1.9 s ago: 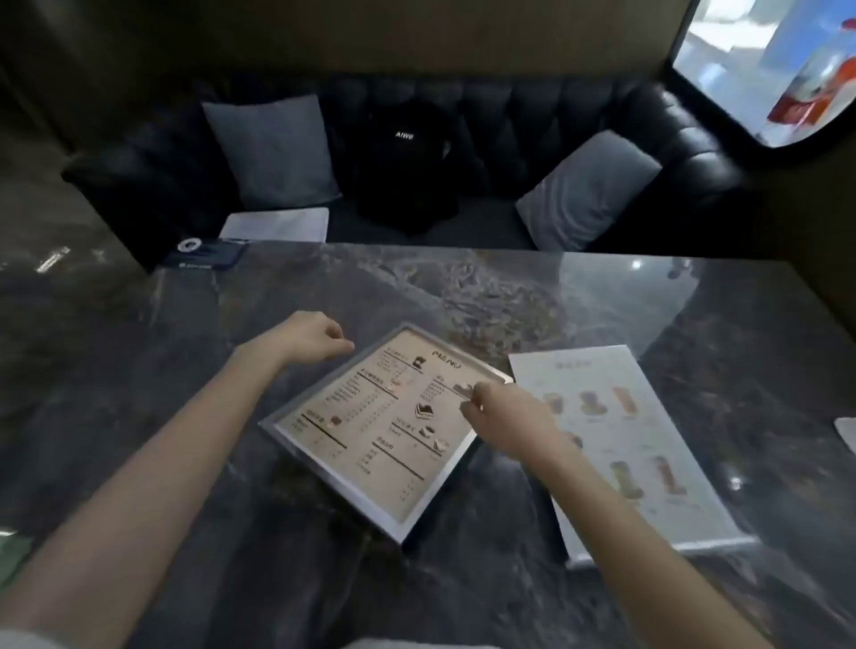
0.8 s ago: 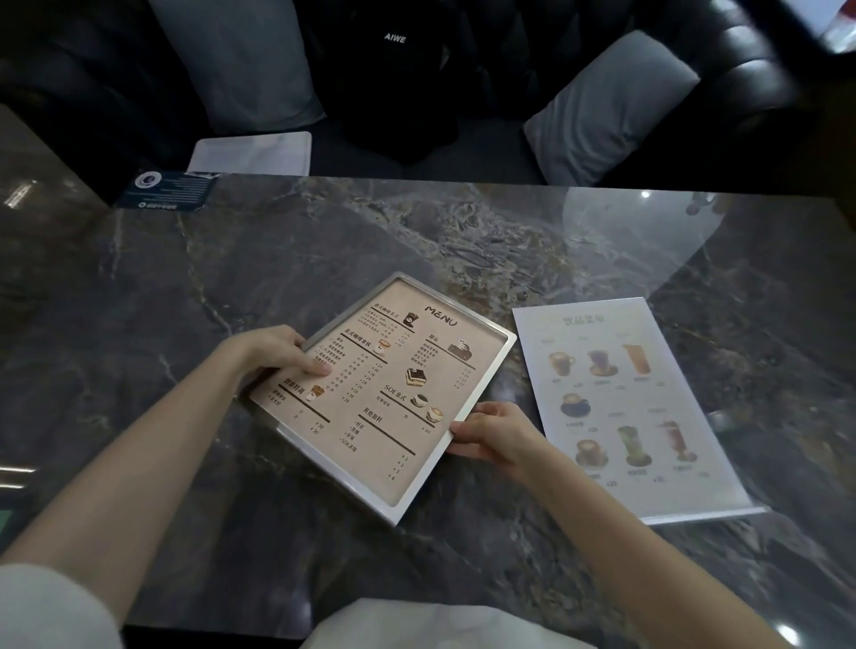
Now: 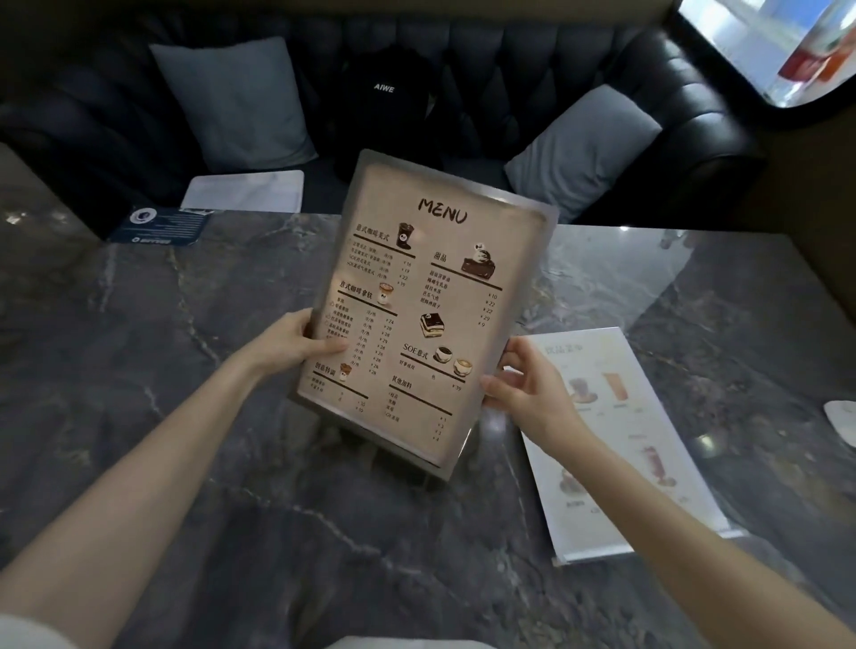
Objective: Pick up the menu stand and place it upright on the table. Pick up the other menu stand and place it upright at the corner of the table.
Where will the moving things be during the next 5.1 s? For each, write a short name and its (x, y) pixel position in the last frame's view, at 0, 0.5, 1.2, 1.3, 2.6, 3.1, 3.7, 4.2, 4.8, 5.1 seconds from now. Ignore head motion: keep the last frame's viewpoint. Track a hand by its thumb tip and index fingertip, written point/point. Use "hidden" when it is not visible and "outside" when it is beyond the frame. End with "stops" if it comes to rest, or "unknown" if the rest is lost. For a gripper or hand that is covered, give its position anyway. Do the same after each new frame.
brown metal-framed menu stand: (417, 318) (416, 332) (391, 356) (389, 353) (384, 359) stops
white acrylic drinks menu stand: (609, 431) (609, 431) (609, 431) (609, 431) (610, 432) (620, 437) (712, 372) outside outside outside
left hand: (349, 348)/(345, 327) (351, 361)/(344, 337) (336, 379)/(323, 355) (336, 380)/(319, 358) (582, 493)/(521, 448) (589, 498)/(536, 462) (626, 425)/(572, 379) (760, 368)/(732, 358) outside outside
right hand: (476, 377)/(485, 352) (468, 411)/(472, 378) (447, 431)/(447, 410) (448, 430)/(447, 413) (670, 492)/(682, 432) (675, 498)/(681, 462) (725, 455)/(739, 426) outside outside outside

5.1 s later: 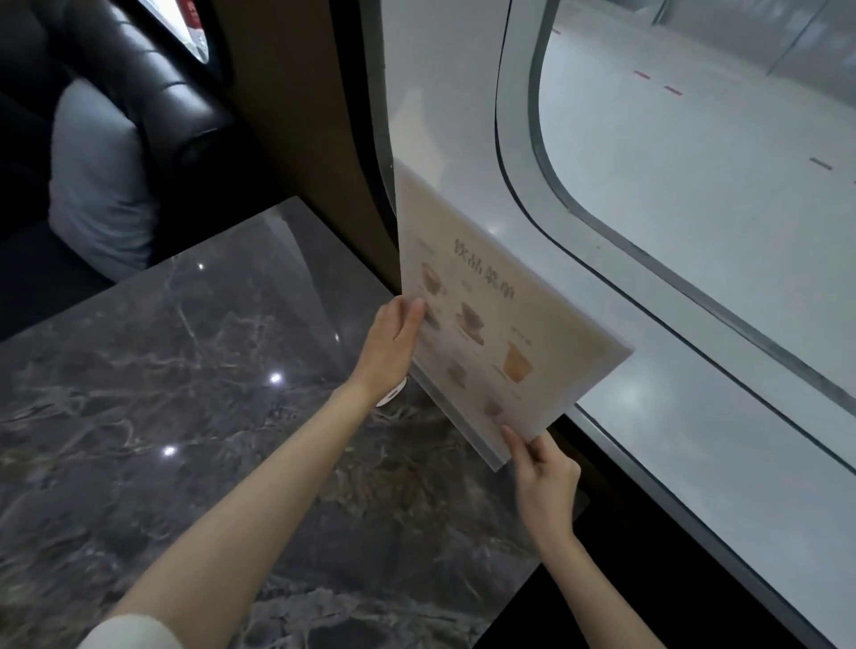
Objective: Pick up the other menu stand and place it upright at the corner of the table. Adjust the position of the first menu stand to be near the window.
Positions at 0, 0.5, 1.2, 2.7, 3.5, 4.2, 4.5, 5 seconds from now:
brown metal-framed menu stand: outside outside outside outside outside outside outside (37, 491)
white acrylic drinks menu stand: (479, 341) (491, 341) (490, 338) (498, 340) stops
left hand: (420, 299)/(431, 305) (435, 306)/(433, 309) (433, 324)/(427, 313) outside outside outside outside outside
right hand: (505, 433)/(500, 437) (513, 431)/(510, 432) (512, 430)/(523, 423) outside outside outside outside (111, 601)/(77, 604)

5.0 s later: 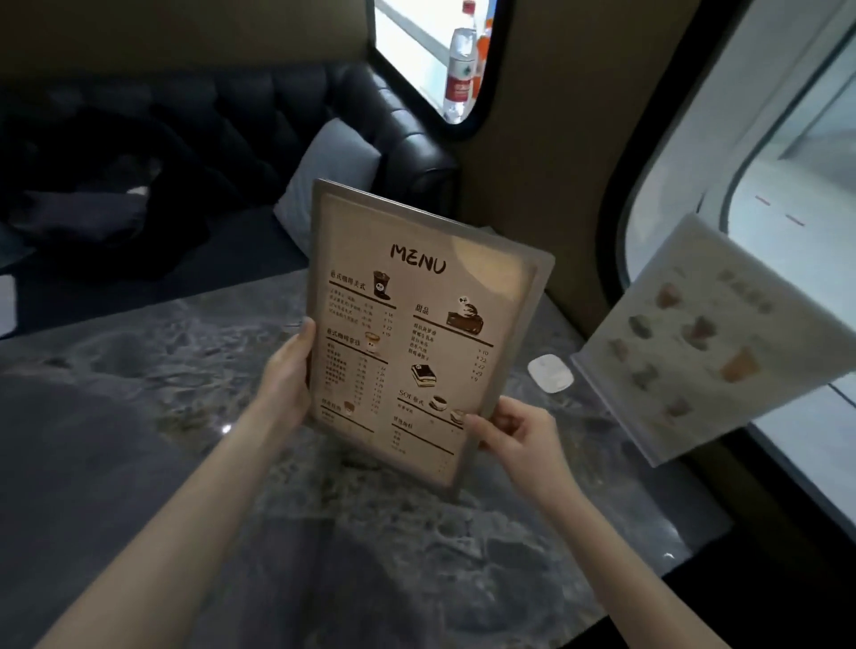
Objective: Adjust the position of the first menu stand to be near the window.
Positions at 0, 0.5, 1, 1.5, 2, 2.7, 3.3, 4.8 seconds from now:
brown metal-framed menu stand: (412, 345) (577, 251) (595, 225) (568, 230) (572, 235) (565, 237) (561, 242) (583, 234)
left hand: (313, 320)/(341, 329) (472, 232)/(489, 246) (524, 199)/(528, 217) (513, 204)/(519, 220) (520, 212)/(525, 227) (509, 219)/(519, 230) (514, 272)/(499, 272) (528, 311)/(521, 320)
right hand: (462, 419)/(460, 407) (595, 334)/(602, 319) (587, 307)/(594, 294) (557, 309)/(561, 294) (557, 314)/(564, 307) (559, 304)/(558, 298) (551, 324)/(552, 322) (636, 199)/(646, 205)

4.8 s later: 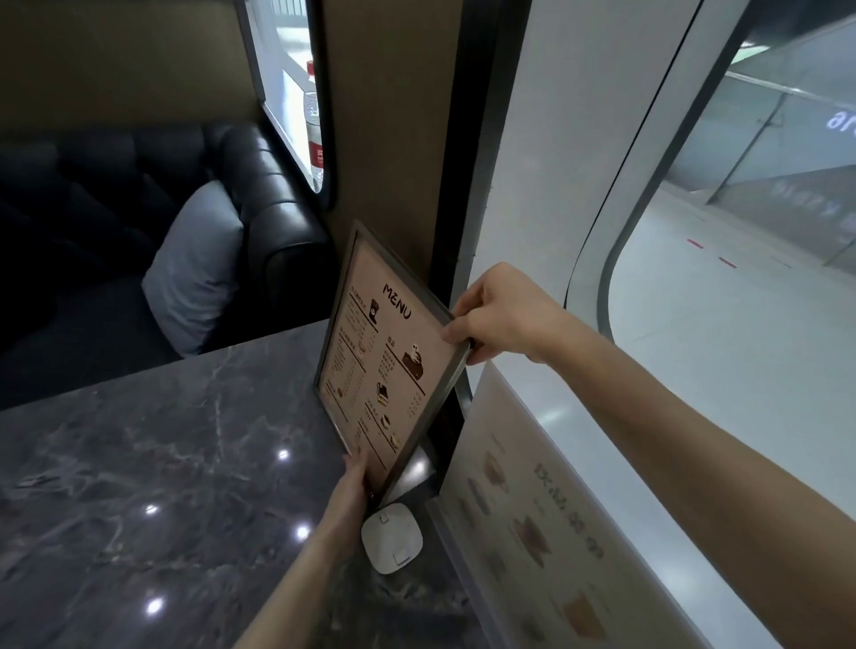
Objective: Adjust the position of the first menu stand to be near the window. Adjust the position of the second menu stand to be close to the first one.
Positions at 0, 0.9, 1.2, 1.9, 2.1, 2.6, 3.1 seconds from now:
brown metal-framed menu stand: (384, 368) (404, 363) (403, 372) (413, 403) stops
white acrylic drinks menu stand: (532, 542) (532, 542) (532, 542) (536, 555) (539, 559) (513, 544) (518, 532)
left hand: (363, 446)/(369, 447) (381, 441)/(380, 439) (382, 447)/(395, 456) (488, 610)/(466, 546) (484, 613)/(463, 548) (445, 611)/(423, 550) (448, 608)/(426, 548)
right hand: (437, 327)/(450, 335) (456, 328)/(470, 333) (462, 321)/(465, 333) (536, 450)/(534, 438) (558, 445)/(544, 441) (533, 425)/(522, 431) (541, 408)/(538, 413)

